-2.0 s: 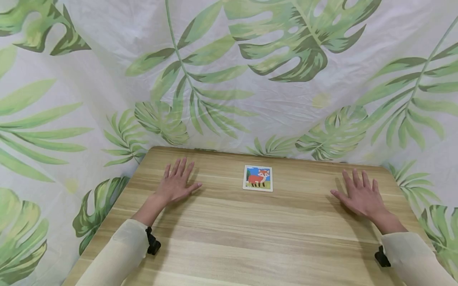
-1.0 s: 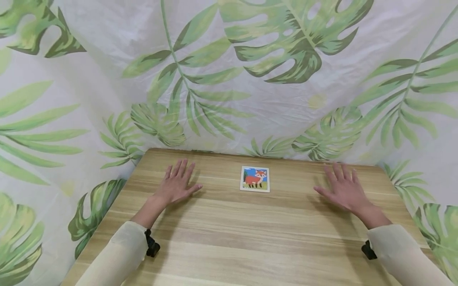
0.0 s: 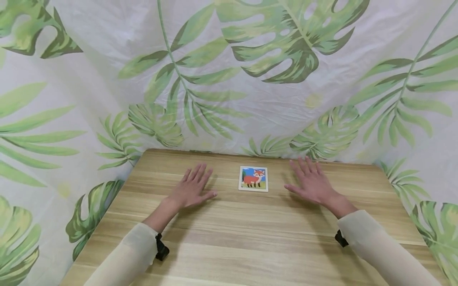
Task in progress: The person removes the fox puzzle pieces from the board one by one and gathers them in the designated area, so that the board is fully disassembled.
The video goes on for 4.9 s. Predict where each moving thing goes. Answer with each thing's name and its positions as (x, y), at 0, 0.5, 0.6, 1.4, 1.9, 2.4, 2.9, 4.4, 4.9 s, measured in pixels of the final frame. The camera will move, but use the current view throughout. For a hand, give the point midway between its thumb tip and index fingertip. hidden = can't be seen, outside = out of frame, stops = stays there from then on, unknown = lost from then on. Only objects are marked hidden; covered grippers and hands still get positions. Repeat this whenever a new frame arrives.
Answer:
left hand: (206, 180) (218, 184) unknown
right hand: (279, 172) (268, 172) (266, 172) (253, 169) (248, 169) (245, 167) (243, 167) (238, 170) (238, 170)

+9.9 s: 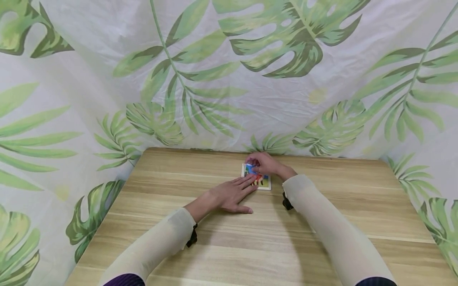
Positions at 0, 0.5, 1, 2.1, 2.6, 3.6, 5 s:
blue puzzle piece with green treetop: (249, 168) (249, 169) (250, 168) (267, 170) (281, 171) (293, 173) (293, 175)
right hand: (240, 165) (240, 165) (240, 164) (258, 165) (271, 168) (284, 170) (275, 168)

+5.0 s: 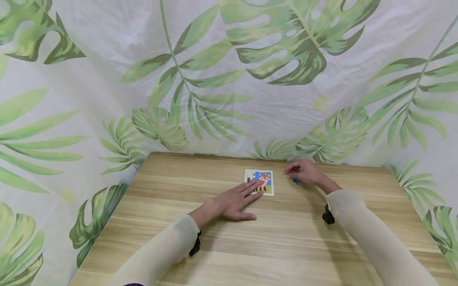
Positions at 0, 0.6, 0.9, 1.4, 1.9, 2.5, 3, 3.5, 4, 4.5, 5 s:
right hand: (278, 174) (263, 173) (257, 173) (252, 173) (248, 174) (248, 174) (248, 174) (248, 173) (249, 173) (250, 171) (251, 169)

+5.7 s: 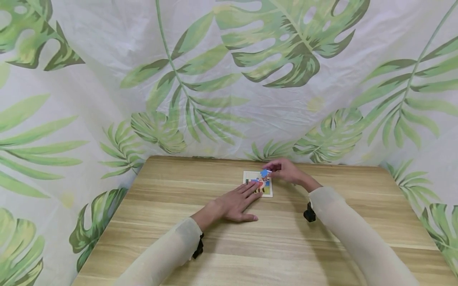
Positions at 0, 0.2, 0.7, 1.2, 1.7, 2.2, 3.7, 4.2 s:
blue puzzle piece with orange edge: (265, 173) (270, 173) (282, 176) (296, 178) (306, 179) stops
right hand: (257, 171) (261, 172) (273, 174) (288, 175) (296, 178) (297, 179) (294, 177) (283, 174)

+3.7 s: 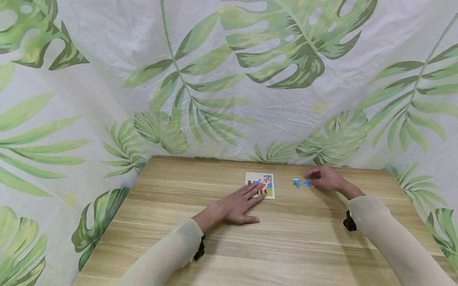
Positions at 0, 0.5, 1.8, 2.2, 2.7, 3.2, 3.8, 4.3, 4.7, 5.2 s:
right hand: (297, 179) (286, 176) (262, 177) (259, 178) stops

